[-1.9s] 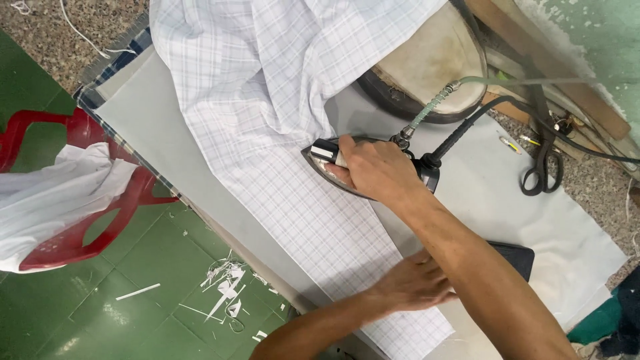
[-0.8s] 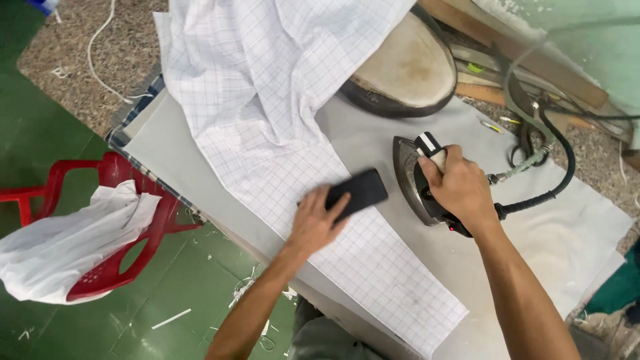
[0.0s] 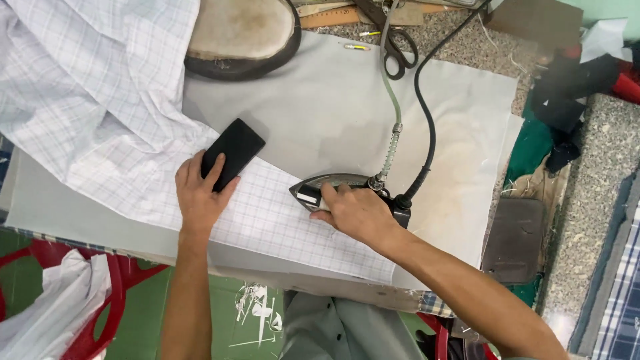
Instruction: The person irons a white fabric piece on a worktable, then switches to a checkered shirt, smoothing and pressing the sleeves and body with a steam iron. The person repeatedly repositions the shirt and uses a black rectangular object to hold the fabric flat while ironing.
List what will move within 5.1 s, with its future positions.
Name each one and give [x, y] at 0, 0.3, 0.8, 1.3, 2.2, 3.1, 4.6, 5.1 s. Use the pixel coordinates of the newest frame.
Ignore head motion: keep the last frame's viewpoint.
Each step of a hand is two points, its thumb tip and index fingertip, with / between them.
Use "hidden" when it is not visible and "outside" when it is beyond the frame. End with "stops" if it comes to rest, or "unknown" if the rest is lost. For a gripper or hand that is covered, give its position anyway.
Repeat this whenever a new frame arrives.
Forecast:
steam iron: [348, 196] [376, 211] [415, 228] [465, 260] [528, 254] [522, 258] stops
black rectangular block: [230, 155] [265, 181] [305, 196] [362, 216] [422, 133] stops
white checkered shirt: [115, 115] [115, 115] [115, 115] [115, 115] [115, 115] [103, 95] [146, 137] [146, 137]
left hand: [240, 176]/[224, 154] [269, 203]/[272, 169] [303, 222]/[324, 187] [360, 240]/[385, 212] [325, 226]/[313, 197] [137, 226]/[136, 201] [301, 230]/[302, 202] [312, 227]/[307, 194]
right hand: [315, 215]/[331, 196] [348, 230]/[365, 218] [399, 247]/[413, 236] [467, 269]/[480, 261] [525, 289]/[541, 273] [408, 273]/[407, 266] [362, 234]/[373, 215] [346, 239]/[356, 220]

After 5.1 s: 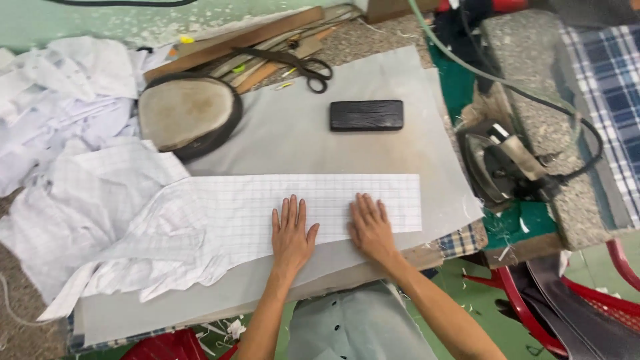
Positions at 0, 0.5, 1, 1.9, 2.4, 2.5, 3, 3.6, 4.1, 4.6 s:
steam iron: [504, 165] [504, 165] [499, 160] [345, 241] [232, 256] [231, 258] [229, 266] [337, 227] [415, 214] [448, 219]
black rectangular block: [366, 115] [366, 115] [366, 115] [366, 115] [366, 115] [366, 115] [366, 115] [366, 115] [366, 114] [340, 195]
left hand: [316, 224]/[301, 202] [323, 221]/[311, 197] [427, 200]/[414, 175] [300, 261]/[282, 241] [230, 288]/[215, 272] [229, 294]/[214, 277] [232, 302]/[211, 283] [280, 201]/[260, 181] [370, 134]/[367, 103] [350, 209]/[349, 180]
right hand: [351, 223]/[349, 204] [507, 210]/[529, 192] [511, 172]/[519, 150] [341, 257]/[346, 234] [251, 266]/[256, 244] [250, 266]/[256, 244] [243, 270]/[248, 247] [326, 251]/[336, 238] [387, 246]/[406, 236] [429, 245]/[444, 232]

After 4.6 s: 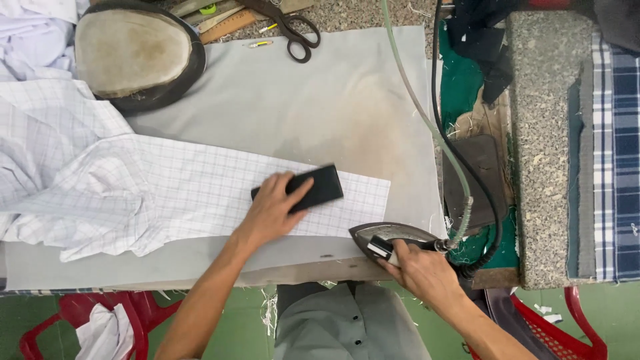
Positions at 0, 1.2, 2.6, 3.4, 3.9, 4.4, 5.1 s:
steam iron: [403, 250] [208, 207] [483, 181] [479, 176] stops
black rectangular block: [299, 191] [173, 258] [360, 144] [347, 98] stops
white checkered shirt: [100, 180] [100, 180] [100, 180] [100, 180] [93, 175] [212, 148] [170, 170]
left hand: [308, 208]/[312, 177] [195, 263]/[175, 249] [366, 170]/[382, 152] [140, 236]/[106, 227] outside [151, 201]/[157, 208] outside
right hand: [383, 262]/[402, 251] [177, 231]/[193, 203] [491, 159]/[512, 159] [342, 209]/[355, 181] [283, 252]/[292, 224] [461, 217]/[511, 198] [257, 165]/[239, 137]

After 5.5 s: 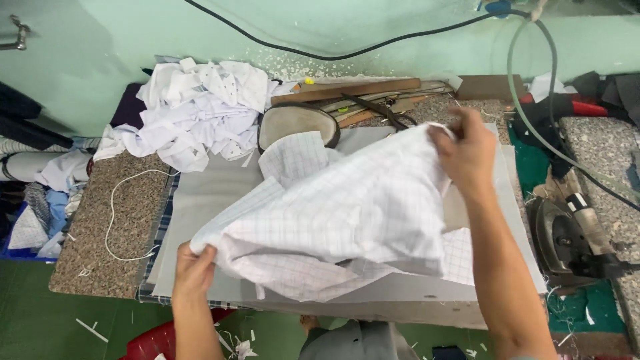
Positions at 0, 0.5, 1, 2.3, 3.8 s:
white checkered shirt: [340, 215] [320, 231] [174, 168] [264, 233] [231, 240]
left hand: [211, 245]/[214, 237] [208, 240]/[211, 241] [47, 171]/[48, 152] [304, 246]/[305, 238] [225, 281]/[227, 265]
right hand: [429, 144]/[446, 117] [382, 239]/[397, 235] [445, 201]/[427, 169] [490, 265]/[490, 262] [469, 269]/[467, 265]

